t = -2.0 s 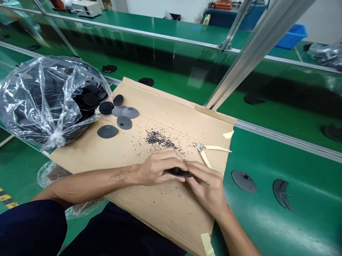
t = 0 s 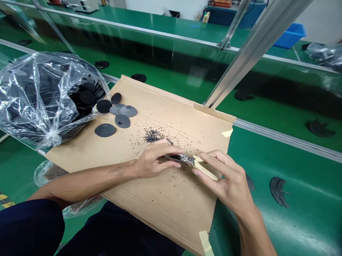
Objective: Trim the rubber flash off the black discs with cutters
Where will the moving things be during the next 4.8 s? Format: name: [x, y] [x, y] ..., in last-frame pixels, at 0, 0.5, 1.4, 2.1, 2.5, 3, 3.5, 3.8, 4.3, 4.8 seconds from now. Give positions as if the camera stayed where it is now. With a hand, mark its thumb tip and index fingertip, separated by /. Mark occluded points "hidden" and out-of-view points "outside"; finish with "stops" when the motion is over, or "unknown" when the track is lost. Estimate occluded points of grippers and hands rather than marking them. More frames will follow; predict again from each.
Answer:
cutters with cream handles: [197, 164] [197, 162] [204, 153] [202, 161] [198, 160] [197, 163] [198, 165] [197, 166] [198, 166] [198, 163]
black layered disc assembly: [171, 159] [173, 158] [172, 154] [176, 159] [174, 156] [179, 163] [179, 167] [178, 166] [180, 167] [180, 162]
left hand: [183, 165]/[185, 152] [183, 164]/[186, 153] [180, 156]/[183, 148] [177, 155]/[185, 154] [180, 159]/[183, 151] [179, 160]/[179, 159] [176, 159]/[178, 163] [178, 161]/[182, 160] [177, 159]/[188, 161] [180, 162]/[185, 158]
right hand: [195, 166]/[194, 154] [196, 165]/[193, 154] [195, 157]/[202, 145] [193, 163]/[194, 153] [199, 159]/[196, 150] [196, 160]/[194, 153] [198, 161]/[193, 155] [199, 161]/[193, 156] [199, 161]/[196, 160] [199, 158]/[196, 155]

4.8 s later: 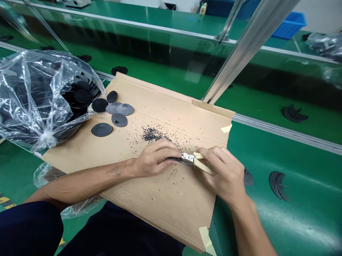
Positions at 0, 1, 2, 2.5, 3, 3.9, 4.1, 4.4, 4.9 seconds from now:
cutters with cream handles: [196, 161] [203, 150] [218, 152] stops
black layered disc assembly: [179, 160] [177, 153] [176, 88] [166, 83] stops
curved black piece with peg: [233, 88] [233, 88] [233, 88] [233, 88] [216, 111] [185, 155] [190, 151] [194, 150] [194, 149]
dark grey oval disc: [120, 120] [120, 120] [120, 120] [120, 120] [120, 120] [120, 120] [125, 123] [126, 116] [171, 124]
left hand: [178, 160]/[183, 156] [175, 155]/[177, 146] [183, 88]/[183, 87] unknown
right hand: [198, 156]/[195, 153] [196, 151]/[204, 139] [195, 151]/[205, 147] [192, 154]/[204, 149] [193, 154]/[204, 148] [195, 156]/[191, 157] [205, 152]/[197, 150] [209, 147]/[200, 142] [206, 153]/[193, 145]

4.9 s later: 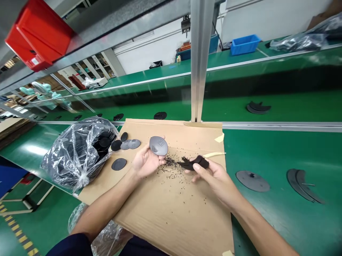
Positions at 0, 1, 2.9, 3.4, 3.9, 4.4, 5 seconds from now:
cutters with cream handles: [209, 156] [209, 156] [209, 156] [209, 156] [209, 156] [209, 156] [198, 161]
curved black piece with peg: [193, 164] [188, 179] hidden hidden [168, 194] [179, 188] [174, 174]
dark grey oval disc: [159, 146] [169, 168] hidden hidden [174, 194] [165, 182] [153, 168]
left hand: [152, 137]/[166, 140] [175, 170]/[177, 165] unknown
right hand: [192, 162]/[185, 159] [190, 174]/[183, 178] [174, 199]/[173, 196] [175, 205]/[175, 201] [174, 198]/[179, 194] [178, 186]/[177, 187] [200, 166]/[202, 153]

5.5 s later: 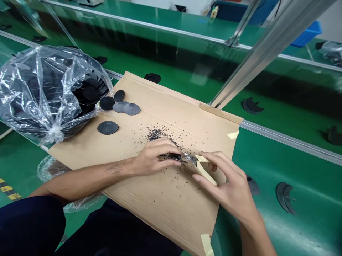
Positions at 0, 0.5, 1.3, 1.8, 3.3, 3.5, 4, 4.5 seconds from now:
curved black piece with peg: [172, 157] [171, 161] [179, 165] [176, 159] [180, 162] [180, 166] [181, 166] [181, 161]
dark grey oval disc: [168, 157] [168, 160] [171, 159] [173, 158] [175, 160] [175, 164] [177, 164] [176, 159]
left hand: [182, 163]/[183, 155] [182, 167]/[185, 159] [182, 167]/[187, 159] [182, 164]/[184, 154] [174, 154]/[187, 153] [174, 157]/[189, 156] [171, 158]/[189, 158] [172, 157]/[187, 154]
right hand: [195, 170]/[198, 153] [195, 173]/[194, 156] [197, 172]/[194, 159] [194, 166]/[197, 156] [200, 163]/[200, 153] [200, 163]/[199, 154] [200, 165]/[200, 159] [205, 162]/[202, 158]

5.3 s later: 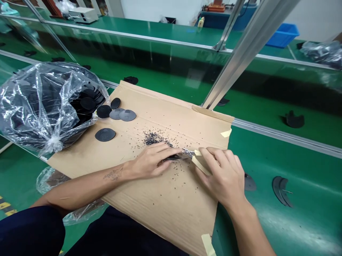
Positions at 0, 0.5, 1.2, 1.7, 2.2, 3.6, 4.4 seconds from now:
cutters with cream handles: [197, 158] [207, 149] [210, 151] stops
curved black piece with peg: [174, 156] [175, 146] [178, 86] [182, 94] [165, 90] stops
dark grey oval disc: [172, 157] [166, 149] [175, 87] [181, 94] [164, 90] stops
curved black piece with peg: [223, 102] [223, 102] [223, 102] [223, 102] [221, 104] [193, 160] [185, 170]
dark grey oval disc: [127, 115] [127, 115] [127, 115] [127, 115] [127, 115] [138, 116] [177, 168]
left hand: [170, 158]/[183, 149] [174, 148]/[174, 146] [184, 88]/[183, 84] [202, 94]/[200, 92] [214, 80]/[210, 82] [145, 115]/[143, 115] [180, 163]/[190, 156]
right hand: [199, 159]/[198, 149] [205, 152]/[210, 140] [204, 152]/[212, 146] [202, 154]/[212, 147] [200, 155]/[211, 148] [194, 156]/[197, 167] [184, 165]/[188, 178]

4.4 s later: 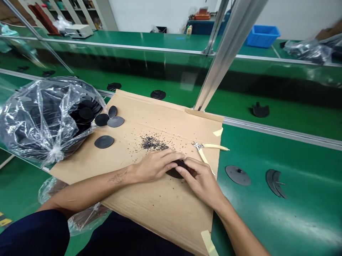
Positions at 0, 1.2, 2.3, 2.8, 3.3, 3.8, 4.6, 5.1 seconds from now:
cutters with cream handles: [205, 149] [205, 149] [205, 149] [204, 149] [197, 156] [189, 163] [194, 155] [185, 169]
curved black piece with peg: [179, 169] [172, 173] [170, 168] [168, 161] [168, 158] [166, 162] [168, 162] [165, 163]
dark grey oval disc: [173, 169] [167, 173] [166, 168] [164, 162] [164, 159] [163, 162] stops
left hand: [175, 164]/[185, 156] [179, 176]/[179, 168] [178, 169]/[179, 163] [176, 164]/[174, 159] [175, 161]/[176, 155] [176, 167]/[178, 157] [176, 165]/[177, 153] [175, 164]/[177, 159]
right hand: [178, 165]/[183, 177] [179, 170]/[171, 166] [183, 167]/[180, 155] [203, 152]/[206, 141] [189, 159]/[189, 151] [189, 159]/[188, 157] [197, 155]/[194, 151] [184, 164]/[179, 162]

